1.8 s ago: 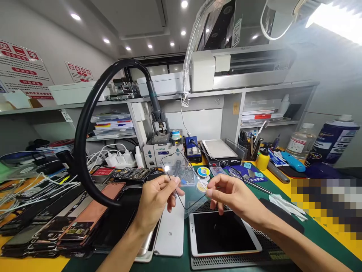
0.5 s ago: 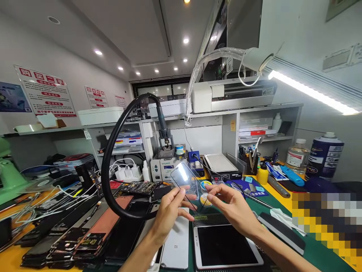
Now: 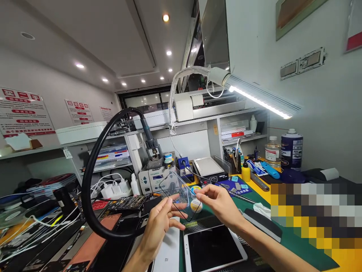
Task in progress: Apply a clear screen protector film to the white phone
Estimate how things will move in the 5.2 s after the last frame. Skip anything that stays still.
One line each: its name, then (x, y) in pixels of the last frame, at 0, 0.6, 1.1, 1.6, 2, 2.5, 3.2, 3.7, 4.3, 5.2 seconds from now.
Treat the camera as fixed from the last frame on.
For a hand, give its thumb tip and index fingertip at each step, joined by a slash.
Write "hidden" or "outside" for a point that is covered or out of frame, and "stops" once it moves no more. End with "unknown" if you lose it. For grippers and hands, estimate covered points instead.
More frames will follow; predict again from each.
clear screen protector film: (182, 193) (228, 153) (227, 154) (227, 155) (225, 158) (199, 218) (213, 240) (213, 248) (212, 252) (216, 255)
black-edged clear backing sheet: (173, 194) (197, 158) (210, 162) (209, 166) stops
left hand: (173, 196)/(179, 194) (201, 156)/(198, 157) (214, 149)/(209, 150) (210, 160)/(205, 159) (197, 149)/(193, 149) (182, 208)/(183, 207) (190, 229)/(188, 231) (189, 231)/(186, 235) (189, 235)/(185, 235) (192, 234)/(187, 238)
right hand: (197, 194)/(198, 197) (242, 156)/(243, 158) (242, 157)/(242, 159) (237, 158)/(237, 161) (234, 161)/(234, 165) (218, 208)/(219, 209) (225, 222)/(227, 222) (223, 221)/(226, 222) (225, 221)/(228, 223) (225, 223)/(229, 226)

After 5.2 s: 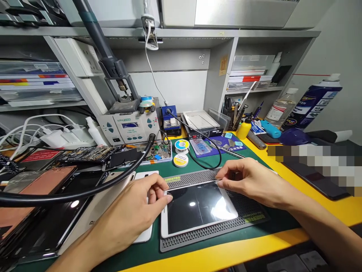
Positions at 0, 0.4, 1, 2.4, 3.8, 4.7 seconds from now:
clear screen protector film: (196, 206) (196, 205) (196, 206) (189, 203) stops
black squeegee with gray edge: (258, 182) (258, 182) (258, 182) (258, 182) (213, 213) (164, 218)
left hand: (172, 194)/(165, 196) (173, 194)/(166, 195) (169, 193)/(165, 197) (163, 178)/(160, 188) (152, 219)/(155, 230) (149, 217)/(153, 228)
right hand: (217, 182)/(219, 185) (217, 182)/(219, 185) (218, 182)/(219, 185) (256, 146)/(250, 149) (209, 212)/(222, 233) (165, 217)/(165, 240)

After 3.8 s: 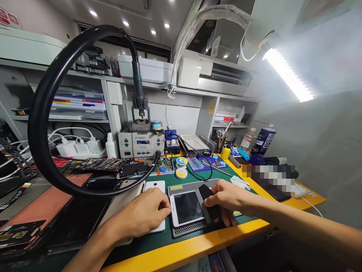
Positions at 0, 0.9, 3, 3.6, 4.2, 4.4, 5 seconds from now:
black squeegee with gray edge: (209, 202) (178, 206) (227, 189) (214, 211) (189, 219) (181, 219) (208, 204)
left hand: (169, 209)/(169, 220) (166, 209)/(167, 219) (180, 210)/(167, 215) (168, 207)/(167, 218) (167, 206)/(165, 215) (165, 206)/(165, 217) (167, 213)/(166, 218)
right hand: (206, 204)/(215, 214) (177, 209)/(181, 219) (232, 194)/(238, 200) (225, 216)/(211, 215) (196, 217)/(186, 224) (187, 218)/(180, 228) (205, 201)/(209, 203)

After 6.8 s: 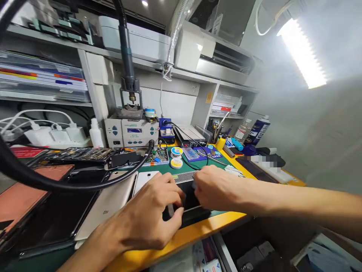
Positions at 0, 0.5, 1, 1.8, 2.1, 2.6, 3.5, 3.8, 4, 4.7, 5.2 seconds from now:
black squeegee with gray edge: (196, 189) (181, 193) (193, 188) (206, 200) (200, 189) (201, 195) (188, 194) (180, 196) (177, 186) (176, 187) (196, 194)
left hand: (178, 209)/(177, 218) (178, 219)/(185, 222) (176, 221)/(189, 219) (181, 227)/(201, 215) (183, 226)/(196, 216) (196, 224)/(200, 225) (190, 236)/(197, 226) (193, 236)/(199, 228) (190, 232)/(196, 225) (182, 235)/(189, 237) (177, 238)/(183, 234)
right hand: (200, 189)/(204, 194) (192, 198)/(197, 204) (209, 195)/(218, 205) (218, 207)/(215, 206) (210, 195)/(206, 195) (212, 196)/(203, 197) (199, 196)/(195, 198) (188, 206)/(189, 207) (186, 186)/(184, 189) (184, 186)/(179, 188) (193, 188)/(199, 186)

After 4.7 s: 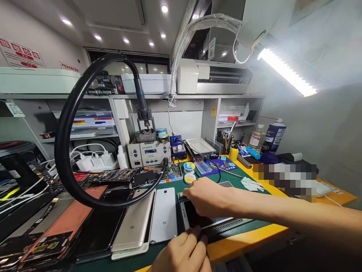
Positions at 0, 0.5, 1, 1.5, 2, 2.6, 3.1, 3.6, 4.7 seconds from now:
black squeegee with gray edge: (189, 202) (210, 209) (187, 218) (196, 209) (216, 238) (231, 256) (222, 242) (225, 242) (210, 213)
left hand: (199, 252)/(206, 255) (193, 254)/(200, 252) (165, 219)/(171, 212) (184, 219)/(191, 213) (210, 232)/(207, 240) (204, 220)/(205, 234) (210, 250)/(206, 261) (226, 270)/outside (176, 221)/(190, 216)
right hand: (197, 202)/(193, 203) (206, 204)/(212, 201) (181, 210)/(188, 210) (199, 199)/(205, 221) (226, 227)/(226, 240) (226, 238)/(230, 246) (228, 258)/(217, 269) (236, 246)/(245, 253) (207, 211)/(217, 212)

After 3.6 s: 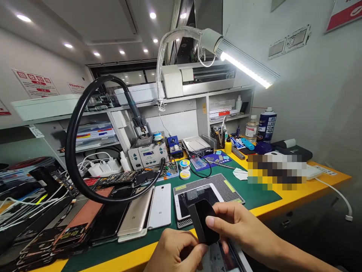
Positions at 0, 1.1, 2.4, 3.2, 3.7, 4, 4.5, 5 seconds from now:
black squeegee with gray edge: (204, 222) (197, 201) (193, 194) (196, 205) (191, 197) (195, 206) (190, 199) (188, 198)
left hand: (205, 244)/outside (166, 210)/(177, 205) (158, 208)/(171, 201) (173, 232)/(189, 214) (173, 231)/(188, 219) (171, 226)/(187, 219) unknown
right hand: (205, 222)/(218, 229) (195, 200)/(202, 200) (190, 198)/(199, 190) (207, 207)/(198, 208) (196, 198)/(194, 201) (205, 212)/(202, 211) (198, 202)/(196, 202) (194, 200)/(193, 201)

